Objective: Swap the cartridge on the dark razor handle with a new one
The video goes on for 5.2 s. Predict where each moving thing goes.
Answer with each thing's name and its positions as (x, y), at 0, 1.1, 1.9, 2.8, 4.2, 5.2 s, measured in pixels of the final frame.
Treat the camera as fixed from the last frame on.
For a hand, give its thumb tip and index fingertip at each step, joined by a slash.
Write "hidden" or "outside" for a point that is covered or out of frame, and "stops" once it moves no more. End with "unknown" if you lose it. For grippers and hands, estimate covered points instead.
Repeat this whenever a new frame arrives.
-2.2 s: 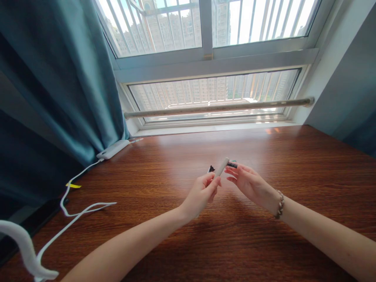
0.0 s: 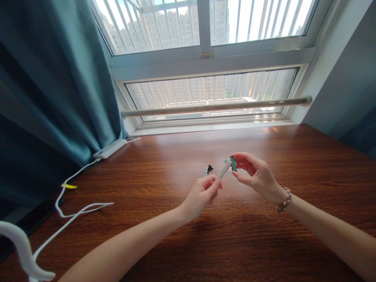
right hand: (234, 175)/(232, 157) (234, 177)/(231, 161) (235, 174)/(233, 159) (236, 174)/(234, 159) (235, 179)/(233, 162) (232, 171)/(227, 167)

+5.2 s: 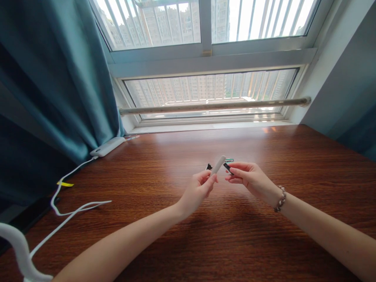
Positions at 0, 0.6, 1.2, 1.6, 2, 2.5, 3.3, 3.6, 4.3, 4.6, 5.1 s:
beige toothbrush: (211, 175) (212, 178) (213, 178) (211, 178) (211, 179) (214, 187) (211, 185) (211, 185) (215, 185) (213, 186) (211, 192)
left hand: (217, 175)/(217, 183) (219, 177)/(219, 186) (219, 178)/(219, 187) (218, 175)/(218, 184) (218, 176)/(219, 186) (223, 182)/(223, 192) (219, 178)/(220, 187) (219, 178)/(221, 187) (225, 184)/(225, 192) (220, 180)/(222, 191) (222, 182)/(221, 197)
right hand: (232, 170)/(227, 166) (234, 170)/(229, 165) (233, 171)/(228, 166) (235, 166)/(228, 170) (233, 168)/(229, 169) (236, 166)/(233, 161) (238, 165)/(238, 160) (234, 170)/(231, 168) (235, 168)/(229, 173) stops

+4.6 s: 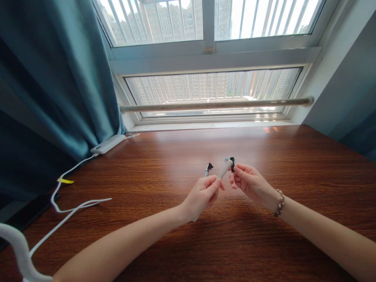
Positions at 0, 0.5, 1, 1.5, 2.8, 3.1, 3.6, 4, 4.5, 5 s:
beige toothbrush: (214, 186) (212, 191) (213, 188) (210, 183) (212, 189) (209, 187) (211, 187) (211, 187) (208, 190) (206, 186)
black and green razor cartridge: (233, 164) (234, 164) (233, 162) (230, 166) (230, 170) (231, 170) (231, 172) (230, 170) (230, 168) (222, 182)
left hand: (222, 180)/(223, 190) (224, 181)/(222, 197) (222, 180)/(219, 194) (218, 175)/(217, 188) (223, 182)/(221, 194) (219, 178)/(218, 189) (221, 180)/(220, 191) (220, 178)/(220, 189) (218, 176)/(218, 187) (218, 176)/(218, 180)
right hand: (236, 169)/(231, 173) (236, 168)/(233, 173) (234, 169)/(231, 165) (235, 170)/(230, 169) (232, 169)/(230, 175) (231, 170)/(229, 176) (232, 171)/(229, 174) (232, 172)/(229, 174) (234, 171)/(230, 170) (226, 182)/(221, 186)

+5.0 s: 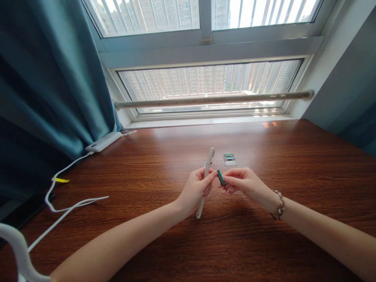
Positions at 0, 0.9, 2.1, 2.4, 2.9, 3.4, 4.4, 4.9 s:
beige toothbrush: (204, 183) (206, 186) (207, 188) (201, 182) (202, 183) (209, 191) (210, 191) (211, 196)
black and green razor cartridge: (221, 178) (222, 177) (214, 183) (212, 184) (218, 184) (222, 174) (227, 165) (232, 160)
left hand: (217, 172)/(216, 177) (218, 174)/(217, 180) (219, 177)/(218, 184) (210, 168)/(210, 174) (212, 169)/(211, 176) (224, 182)/(220, 190) (225, 183)/(222, 190) (226, 185)/(223, 193)
right hand: (225, 178)/(220, 182) (224, 185)/(220, 173) (232, 166)/(230, 172) (223, 187)/(214, 182) (224, 185)/(222, 188) (225, 178)/(221, 166) (228, 174)/(225, 158) (232, 167)/(230, 154)

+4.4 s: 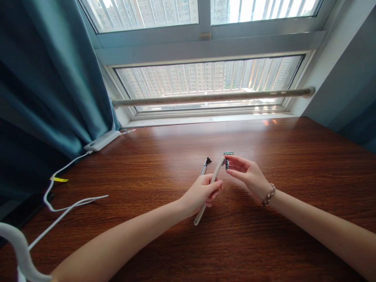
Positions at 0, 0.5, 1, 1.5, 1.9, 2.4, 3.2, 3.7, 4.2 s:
beige toothbrush: (210, 190) (210, 194) (210, 196) (209, 189) (215, 193) (216, 192) (209, 187) (211, 180) (211, 180)
black and green razor cartridge: (227, 164) (232, 158) (235, 154) (238, 151) (234, 151) (230, 152) (231, 152) (230, 154) (230, 159)
left hand: (225, 181)/(222, 189) (226, 184)/(223, 191) (226, 186)/(224, 191) (220, 176)/(216, 185) (222, 176)/(221, 196) (221, 179)/(210, 186) (213, 174)/(203, 181) (226, 167)/(215, 157) (229, 167)/(224, 156)
right hand: (228, 172)/(225, 157) (231, 166)/(229, 152) (235, 159)/(234, 149) (245, 149)/(235, 149) (240, 151)/(235, 150) (236, 153)/(234, 150) (237, 152)/(237, 150) (236, 154)/(235, 153) (236, 158)/(234, 157)

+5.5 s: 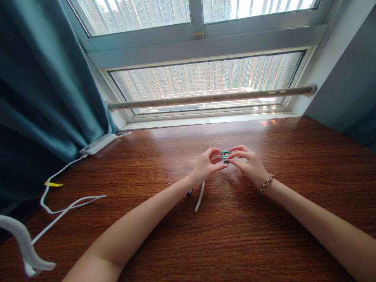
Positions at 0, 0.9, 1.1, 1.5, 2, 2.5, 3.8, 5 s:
black and green razor cartridge: (227, 162) (233, 153) (231, 151) (230, 160) (228, 162) (229, 162) (231, 168) (232, 169)
clear plastic cartridge tray: (226, 157) (227, 158) (227, 158) (226, 158) (228, 158) (228, 158) (231, 163) (231, 165)
black and green razor cartridge: (226, 153) (225, 153) (225, 153) (226, 153) (228, 153) (227, 153) (230, 158) (240, 150)
left hand: (228, 168)/(221, 154) (227, 166)/(222, 153) (227, 166)/(223, 152) (226, 166)/(223, 151) (226, 166)/(224, 151) (227, 167)/(224, 152) (230, 173)/(228, 157) (231, 175)/(225, 159)
right hand: (230, 159)/(229, 159) (236, 152)/(234, 151) (235, 154)/(234, 152) (230, 161)/(228, 160) (233, 160)/(228, 160) (233, 156)/(230, 155) (232, 160)/(232, 161) (239, 149)/(242, 152)

